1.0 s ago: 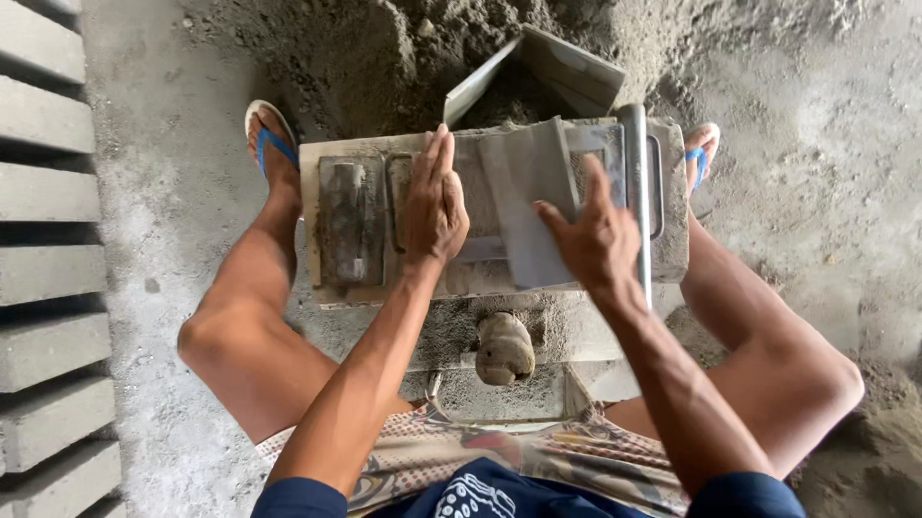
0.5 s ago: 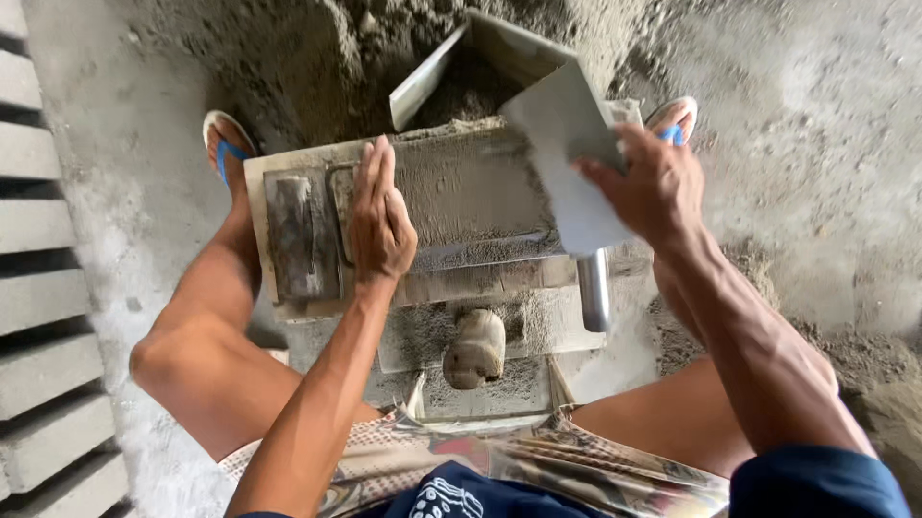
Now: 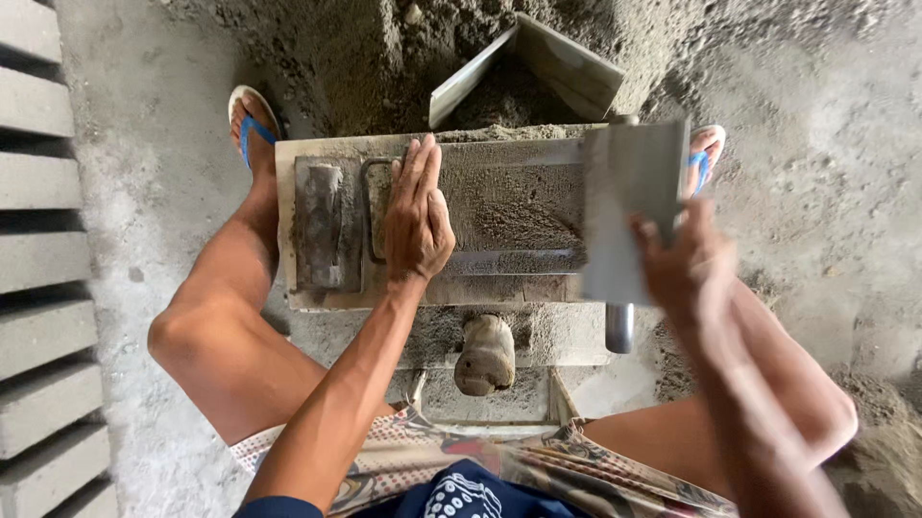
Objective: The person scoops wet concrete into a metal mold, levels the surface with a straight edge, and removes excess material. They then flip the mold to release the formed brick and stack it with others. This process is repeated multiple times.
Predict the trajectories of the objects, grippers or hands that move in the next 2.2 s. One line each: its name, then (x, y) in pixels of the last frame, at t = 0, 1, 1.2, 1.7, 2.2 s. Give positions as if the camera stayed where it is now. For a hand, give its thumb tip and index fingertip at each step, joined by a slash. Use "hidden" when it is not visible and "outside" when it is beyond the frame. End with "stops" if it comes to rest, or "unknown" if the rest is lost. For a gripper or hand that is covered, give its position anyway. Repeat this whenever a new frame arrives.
flat metal scraper plate: (634, 210) (696, 254) outside (799, 438) (907, 453)
left hand: (436, 204)/(440, 159) (553, 228)/(571, 193) (818, 277)/(844, 263) (899, 399)/outside (792, 154)/(792, 138)
right hand: (627, 223)/(668, 211) (701, 267)/(760, 234) outside (846, 454)/(850, 436) (666, 330)/(652, 299)

